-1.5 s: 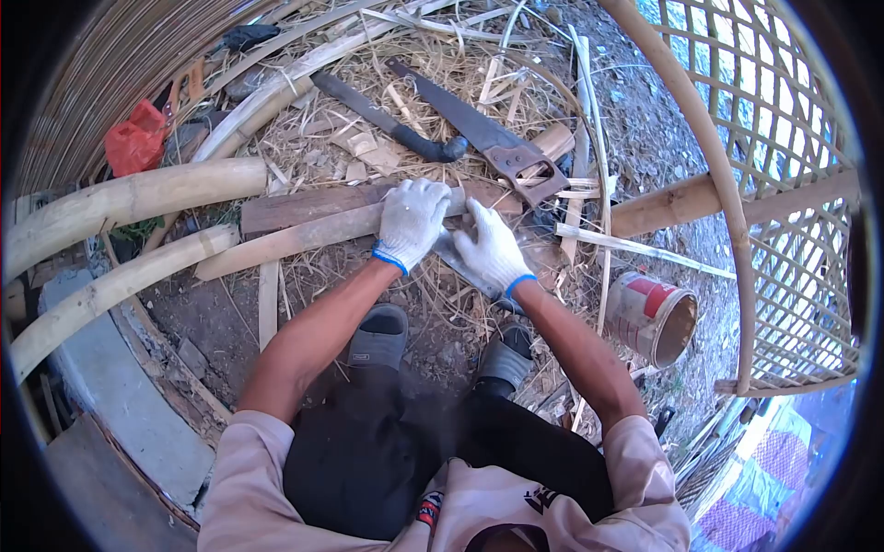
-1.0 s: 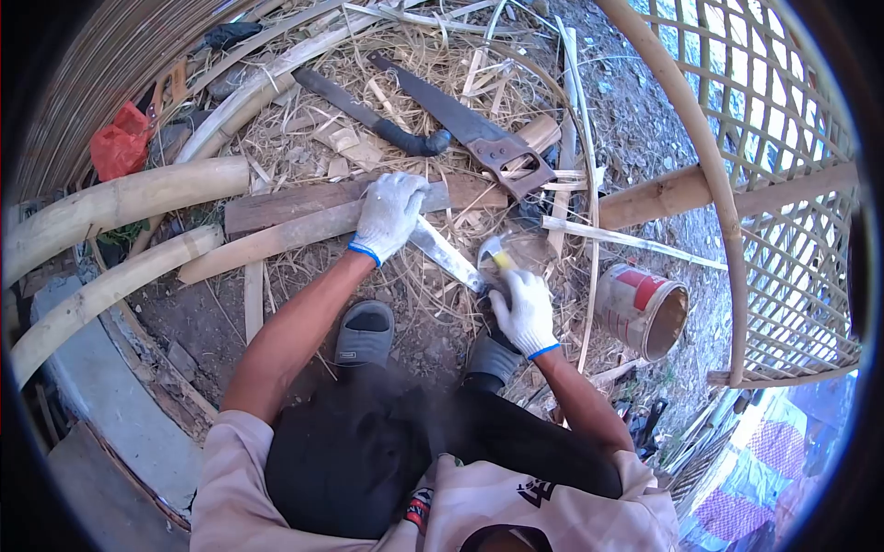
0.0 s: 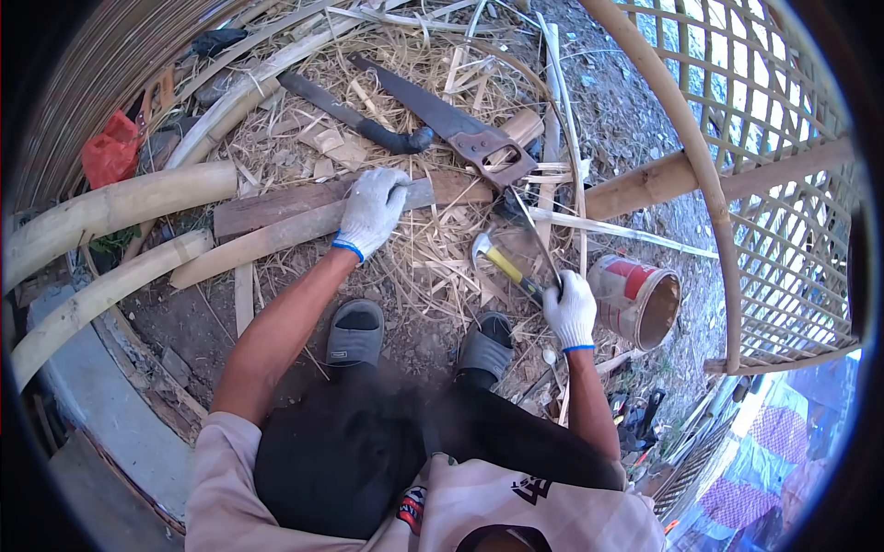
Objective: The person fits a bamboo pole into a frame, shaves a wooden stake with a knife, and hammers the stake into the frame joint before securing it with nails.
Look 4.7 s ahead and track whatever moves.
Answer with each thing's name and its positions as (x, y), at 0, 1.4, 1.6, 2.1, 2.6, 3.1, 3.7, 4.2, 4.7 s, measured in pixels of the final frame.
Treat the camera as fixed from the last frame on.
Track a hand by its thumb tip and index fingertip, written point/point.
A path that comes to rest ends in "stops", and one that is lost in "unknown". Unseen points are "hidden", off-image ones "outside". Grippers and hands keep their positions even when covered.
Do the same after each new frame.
shiny machete with curved black handle: (541, 248) (579, 229) stops
claw hammer with yellow and black handle: (512, 272) (516, 268) (525, 223) (498, 199) (466, 212) (485, 201) (470, 216) (476, 227) (489, 230)
left hand: (402, 188)/(404, 181) (410, 196)/(403, 195) (411, 194)/(404, 192) (410, 194)/(403, 193) (412, 192)/(403, 193) (410, 193)/(401, 193) (410, 196)/(403, 194) (418, 190)/(414, 188) (421, 190)/(419, 185)
right hand: (556, 285)/(559, 277) (523, 277)/(525, 255) (529, 245)/(531, 210) (487, 226)/(502, 188) (472, 242)/(474, 204) (475, 233)/(494, 190) (465, 241)/(478, 198) (461, 249)/(471, 210) (463, 249)/(473, 212)

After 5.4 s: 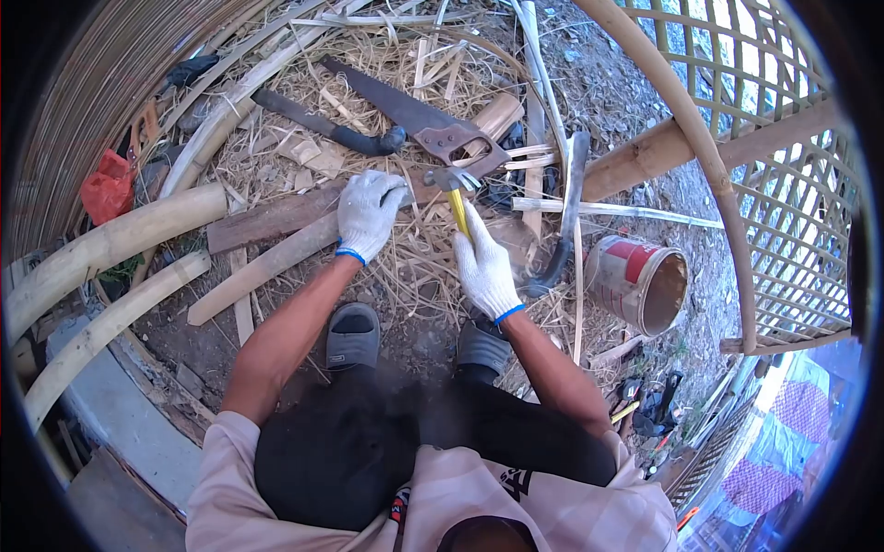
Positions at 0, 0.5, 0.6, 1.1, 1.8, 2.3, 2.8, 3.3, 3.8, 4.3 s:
claw hammer with yellow and black handle: (460, 218) (452, 215) (452, 216) (444, 217) (440, 217) (440, 217) (445, 212) (445, 210) (469, 245) (506, 340)
left hand: (401, 190)/(399, 185) (400, 191)/(398, 184) (399, 191)/(397, 185) (400, 191)/(397, 184) (402, 189)/(401, 186) (405, 190)/(399, 189) (404, 190)/(398, 190) (404, 192)/(397, 193) (384, 219)/(368, 178) (294, 247)/(291, 232)
right hand: (459, 237)/(468, 201) (452, 235)/(462, 195) (453, 237)/(461, 197) (446, 237)/(450, 195) (445, 238)/(448, 201) (442, 236)/(447, 194) (440, 229)/(445, 191) (444, 228)/(450, 186) (469, 265)/(476, 227) (501, 352)/(510, 331)

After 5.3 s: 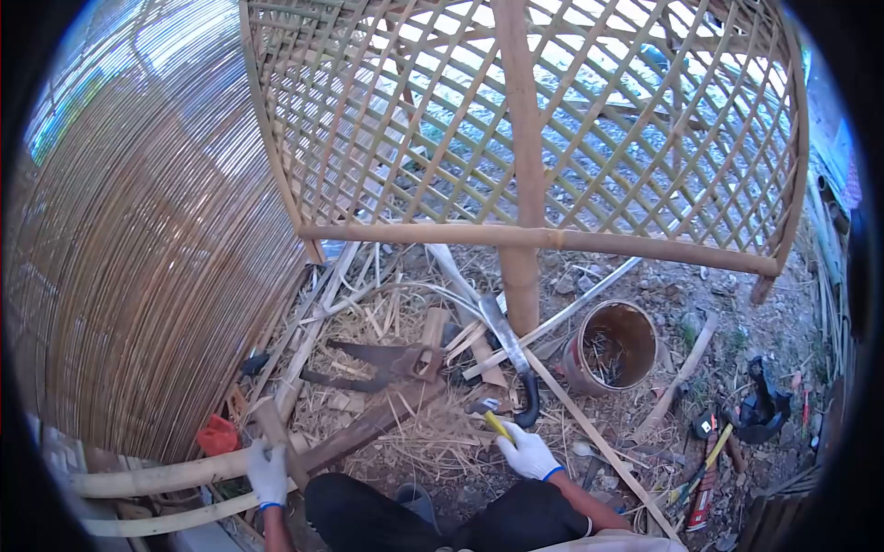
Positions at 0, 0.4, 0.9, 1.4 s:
flat bamboo slat: (280, 444) (231, 350) (359, 220) (333, 41)
claw hammer with yellow and black handle: (503, 431) (544, 421) (568, 301) (501, 21)
left hand: (277, 450)/(270, 447) (190, 330)/(185, 312) (258, 151)/(277, 169) (340, 40)/(296, 33)
right hand: (500, 439)/(501, 422) (541, 429)/(542, 420) (532, 317)/(550, 292) (468, 22)/(487, 30)

